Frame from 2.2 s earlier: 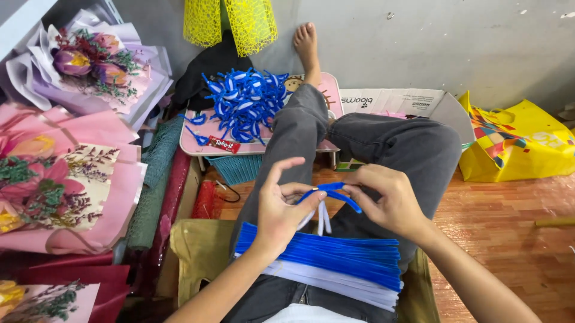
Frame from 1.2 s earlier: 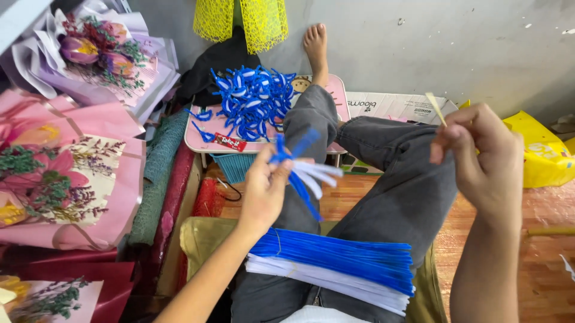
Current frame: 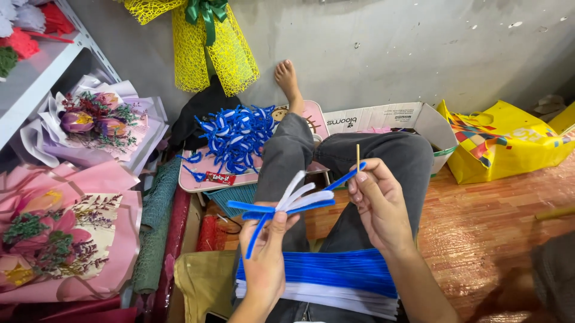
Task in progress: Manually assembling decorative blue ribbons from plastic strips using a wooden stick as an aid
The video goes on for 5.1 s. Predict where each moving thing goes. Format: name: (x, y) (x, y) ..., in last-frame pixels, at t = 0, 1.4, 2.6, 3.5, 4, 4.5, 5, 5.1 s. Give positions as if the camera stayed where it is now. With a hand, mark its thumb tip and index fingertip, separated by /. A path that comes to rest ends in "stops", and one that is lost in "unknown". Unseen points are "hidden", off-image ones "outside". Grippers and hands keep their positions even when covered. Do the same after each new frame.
blue and white pipe cleaner bunch: (283, 208) (285, 235) (335, 255) (327, 244) (331, 240) (318, 229) (303, 220) (306, 222)
thin wooden stick: (358, 160) hidden hidden (365, 194) (353, 212) (340, 230) (326, 250) (337, 211)
left hand: (281, 212)/(284, 207) (291, 233)/(288, 231) (346, 245)/(349, 254) (335, 239)/(335, 248) (339, 235)/(337, 239) (320, 225)/(315, 227) (305, 224)/(304, 205) (314, 227)/(321, 211)
right hand: (359, 175)/(358, 173) (327, 234)/(322, 236) (332, 250)/(334, 237) (373, 205)/(372, 215) (338, 237)/(342, 237) (330, 257)/(334, 259) (338, 250)/(345, 256) (346, 220)/(350, 229)

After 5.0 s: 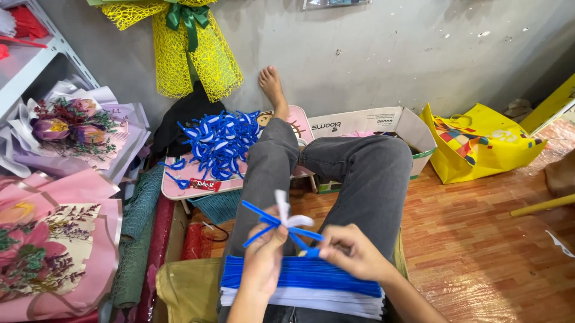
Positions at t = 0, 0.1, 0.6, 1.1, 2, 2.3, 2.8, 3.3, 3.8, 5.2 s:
blue and white pipe cleaner bunch: (283, 224) (286, 226) (307, 236) (299, 229) (297, 227) (300, 229) (295, 228) (265, 212) (286, 220) (300, 224)
thin wooden stick: (305, 253) (316, 213) hidden hidden hidden hidden (316, 230) (314, 250) (303, 310) (303, 310)
left hand: (285, 228)/(285, 209) (294, 231)/(301, 214) (311, 234)/(309, 235) (299, 230)/(298, 230) (296, 223)/(297, 234) (300, 227)/(305, 234) (299, 226)/(302, 235) (267, 214)/(270, 204) (286, 221)/(289, 217) (297, 222)/(302, 231)
right hand: (318, 253)/(325, 259) (325, 222)/(329, 231) (321, 225)/(327, 233) (316, 232)/(318, 239) (318, 239)/(318, 240) (320, 241)/(318, 240) (324, 232)/(316, 221) (329, 248)/(325, 245) (315, 239)/(311, 230) (371, 206)/(373, 210)

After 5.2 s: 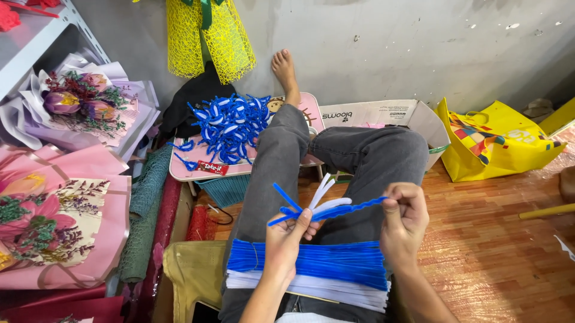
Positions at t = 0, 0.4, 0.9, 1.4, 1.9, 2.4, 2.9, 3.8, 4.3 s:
blue and white pipe cleaner bunch: (313, 212) (322, 230) (340, 244) (333, 236) (333, 238) (326, 239) (330, 243) (305, 209) (334, 221)
left hand: (309, 210)/(314, 219) (326, 234)/(322, 235) (326, 240)/(333, 243) (334, 236)/(324, 243) (338, 238)/(327, 242) (321, 233)/(320, 239) (323, 238)/(328, 243) (299, 210)/(299, 205) (334, 223)/(333, 226)
right hand: (389, 197)/(391, 202) (333, 254)/(329, 218) (355, 219)/(352, 220) (379, 203)/(354, 196) (346, 222)/(342, 222) (366, 213)/(369, 213) (392, 209)/(395, 208) (375, 185)/(371, 170) (341, 213)/(312, 198)

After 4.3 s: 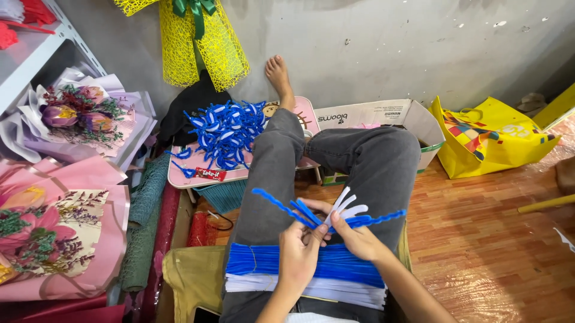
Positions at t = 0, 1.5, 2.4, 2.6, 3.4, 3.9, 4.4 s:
blue and white pipe cleaner bunch: (326, 221) (337, 225) (345, 225) (345, 226) (344, 228) (345, 228) (339, 224)
left hand: (326, 223)/(326, 226) (327, 240)/(329, 234) (337, 238)/(333, 230) (333, 232)/(336, 234) (324, 238)/(337, 228) (335, 241)/(338, 257) (331, 234)/(343, 224)
right hand: (331, 213)/(304, 200) (331, 228)/(301, 221) (336, 218)/(308, 203) (337, 217)/(308, 200) (335, 230)/(303, 199) (341, 226)/(305, 198) (342, 226)/(307, 196)

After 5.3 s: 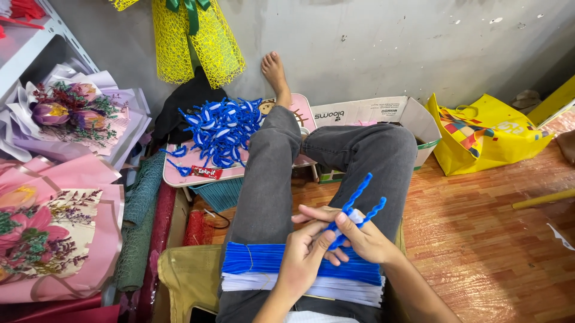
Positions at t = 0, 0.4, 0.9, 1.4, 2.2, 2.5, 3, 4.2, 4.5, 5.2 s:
left hand: (334, 230)/(345, 220) (327, 225)/(341, 227) (330, 227)/(333, 233) (341, 239)/(343, 250) (351, 252)/(342, 221) (344, 242)/(333, 217) (321, 237)/(330, 227) (336, 235)/(337, 249) (339, 237)/(336, 245) (338, 232)/(338, 247)
right hand: (340, 218)/(304, 206) (338, 220)/(304, 200) (335, 222)/(305, 197) (325, 224)/(294, 223) (361, 196)/(321, 189) (353, 197)/(319, 187) (351, 199)/(318, 186) (353, 215)/(307, 204) (347, 206)/(311, 215) (351, 201)/(314, 204)

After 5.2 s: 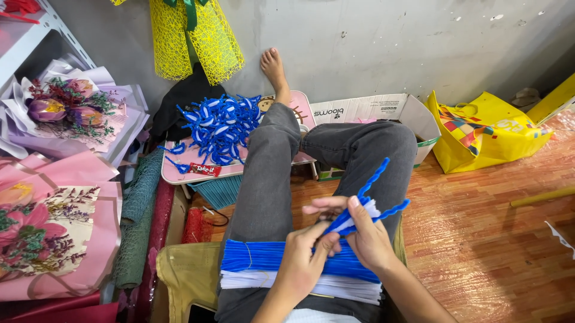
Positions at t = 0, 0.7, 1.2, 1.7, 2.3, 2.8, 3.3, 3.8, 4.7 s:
blue and white pipe cleaner bunch: (355, 217) (353, 224) (351, 225) (336, 216) (317, 210) (346, 221) (350, 224) (339, 231) (333, 248)
left hand: (338, 231)/(337, 245) (334, 232)/(333, 253) (326, 238)/(338, 234) (325, 223)/(330, 225) (306, 215)/(318, 218) (337, 236)/(338, 238) (337, 236)/(340, 246) (335, 232)/(341, 237) (328, 233)/(339, 255)
right hand: (351, 199)/(314, 202) (343, 214)/(307, 200) (341, 213)/(304, 202) (348, 222)/(310, 188) (336, 222)/(310, 228) (346, 221)/(309, 190) (339, 212)/(304, 217) (337, 218)/(299, 210) (343, 229)/(297, 219)

